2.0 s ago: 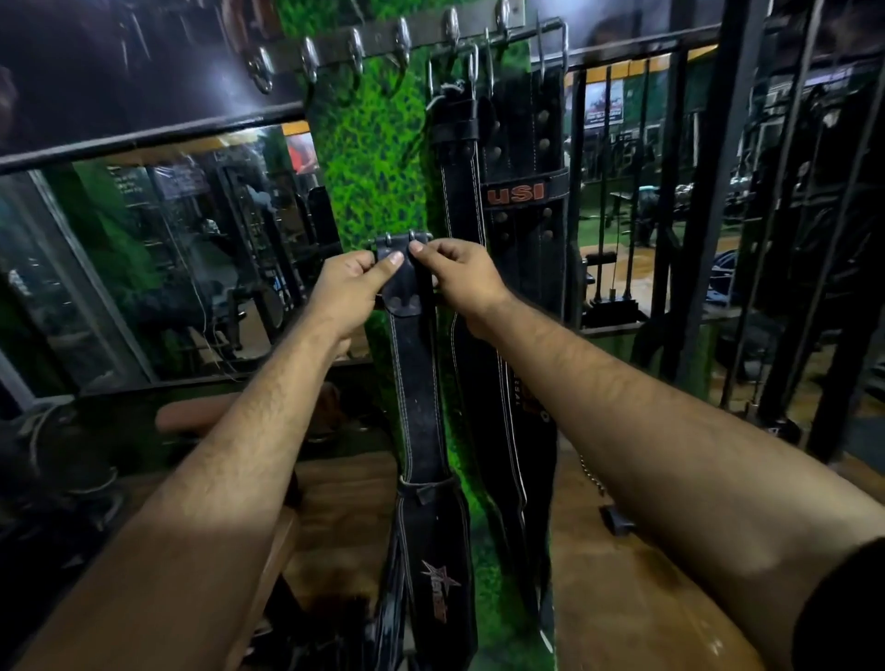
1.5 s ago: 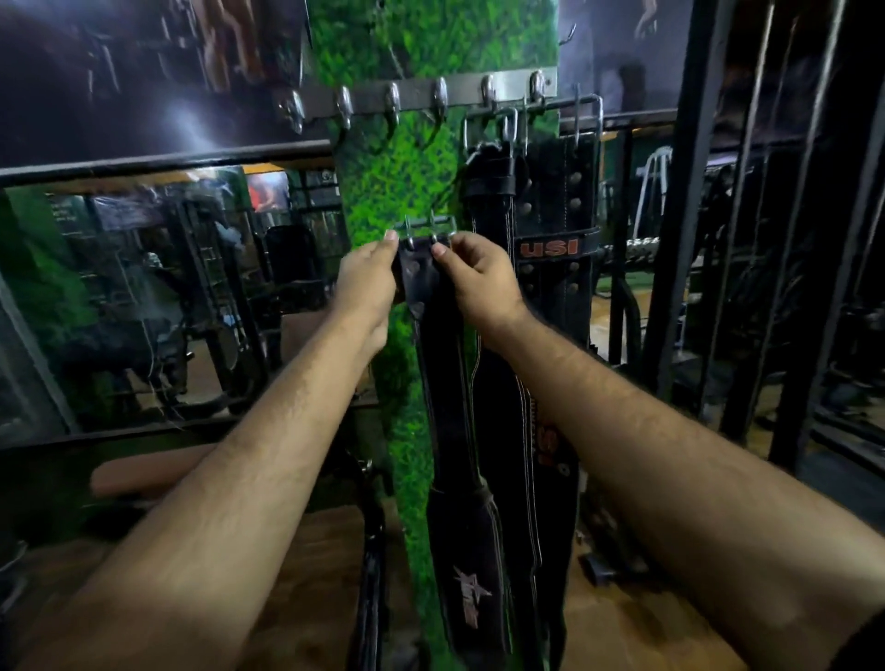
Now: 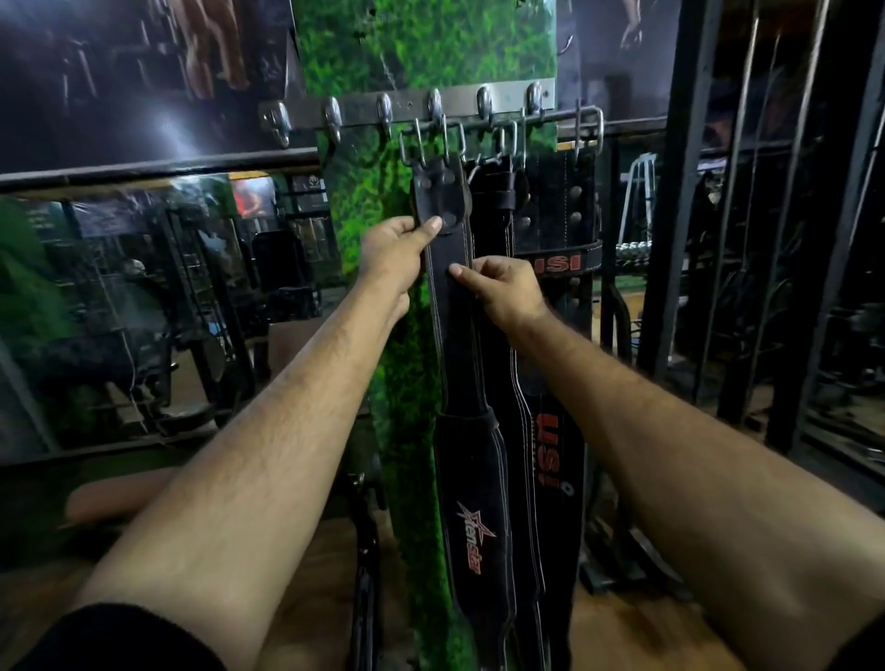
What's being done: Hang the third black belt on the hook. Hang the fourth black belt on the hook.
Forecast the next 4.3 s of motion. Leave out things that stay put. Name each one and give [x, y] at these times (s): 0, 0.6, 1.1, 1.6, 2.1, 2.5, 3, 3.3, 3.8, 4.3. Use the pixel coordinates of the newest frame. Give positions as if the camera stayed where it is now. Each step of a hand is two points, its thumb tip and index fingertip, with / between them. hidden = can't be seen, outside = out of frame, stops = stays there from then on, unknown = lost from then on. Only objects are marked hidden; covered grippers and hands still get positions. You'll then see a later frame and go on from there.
black Tenstar weightlifting belt: [467, 440] [468, 445] [474, 456] [463, 466] [472, 523] [473, 559] [487, 556] stops
left hand: [439, 220]/[419, 225] [469, 394]/[451, 418] [473, 482]/[466, 482] [469, 596]/[466, 580] outside outside outside outside outside outside
right hand: [454, 275]/[467, 290] [470, 407]/[472, 400] [490, 503]/[487, 498] [482, 584]/[477, 578] [480, 655]/outside outside outside outside outside outside

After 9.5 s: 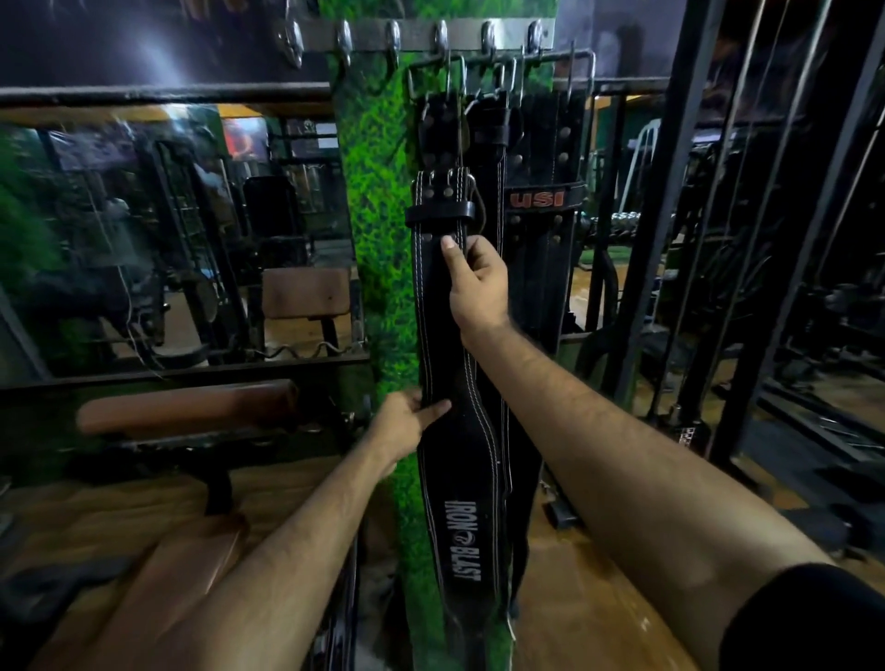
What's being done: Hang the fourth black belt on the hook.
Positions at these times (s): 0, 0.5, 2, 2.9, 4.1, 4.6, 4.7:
black Iron Blast weightlifting belt: [456, 436] [456, 456] [450, 484] [428, 461] [401, 345] [425, 345] [432, 351]
left hand: [451, 405]/[447, 400] [430, 263]/[438, 273] [416, 306]/[426, 308] [383, 211]/[381, 240] [374, 56]/[389, 86] [382, 100]/[389, 123] [399, 140]/[400, 152]
right hand: [448, 245]/[451, 260] [444, 267]/[452, 286] [449, 420]/[455, 416] [414, 235]/[418, 249] [402, 67]/[408, 98] [398, 129]/[407, 168] [406, 189]/[407, 204]

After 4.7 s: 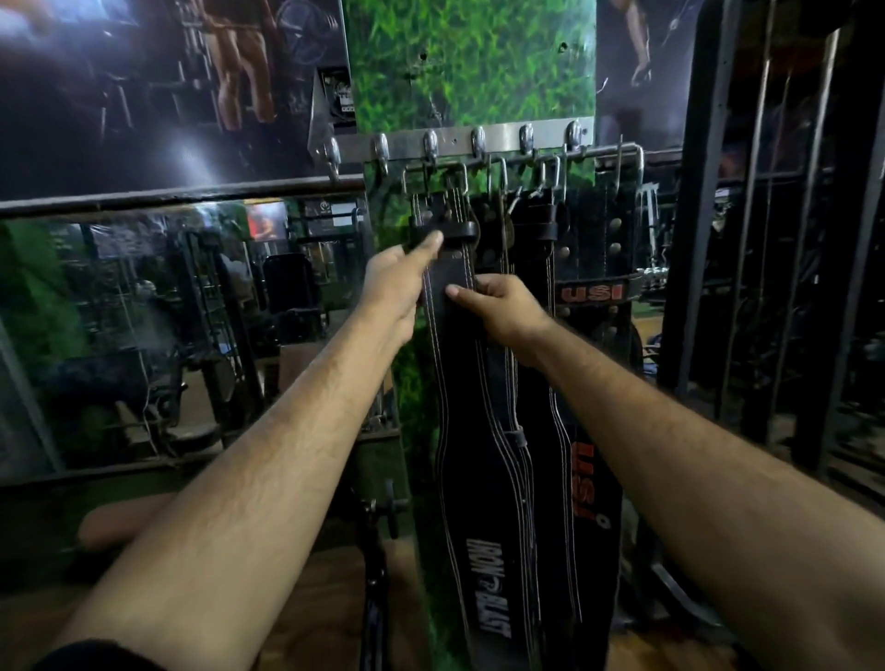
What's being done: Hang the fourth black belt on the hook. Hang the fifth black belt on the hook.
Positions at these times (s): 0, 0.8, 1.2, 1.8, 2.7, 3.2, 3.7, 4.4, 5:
black Iron Blast weightlifting belt: [478, 457] [459, 499] [457, 520] [465, 624] [466, 415] stops
left hand: [442, 242]/[441, 252] [455, 466]/[453, 455] [466, 610]/[460, 598] outside outside outside outside outside outside
right hand: [450, 290]/[449, 303] [462, 476]/[463, 470] [466, 619]/[471, 608] outside outside outside outside outside outside

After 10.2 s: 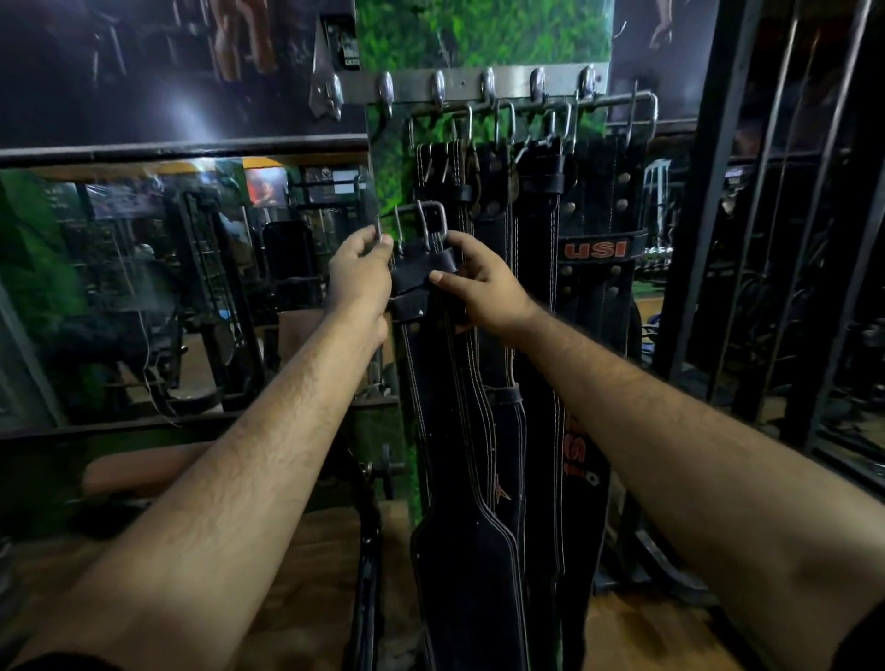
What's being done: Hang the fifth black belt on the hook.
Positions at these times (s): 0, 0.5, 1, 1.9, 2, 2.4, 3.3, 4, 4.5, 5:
wide black embossed USI belt: [462, 526] [436, 477] [419, 469] [427, 509] [428, 510] [446, 481] [443, 531] [448, 514] [433, 542] [424, 539]
left hand: [387, 233]/[391, 227] [378, 159]/[397, 169] [380, 198]/[390, 195] [428, 464]/[433, 450] [429, 468]/[433, 458] [455, 316]/[439, 336] [422, 288]/[434, 292] [408, 282]/[422, 287] [381, 295]/[385, 300] [413, 310]/[389, 289]
right hand: [440, 279]/[439, 244] [421, 188]/[422, 186] [421, 163]/[420, 145] [468, 194]/[471, 181] [469, 200]/[470, 183] [479, 156]/[481, 138] [447, 216]/[451, 194] [405, 408]/[403, 392] [416, 520]/[428, 511] [423, 279]/[436, 237]

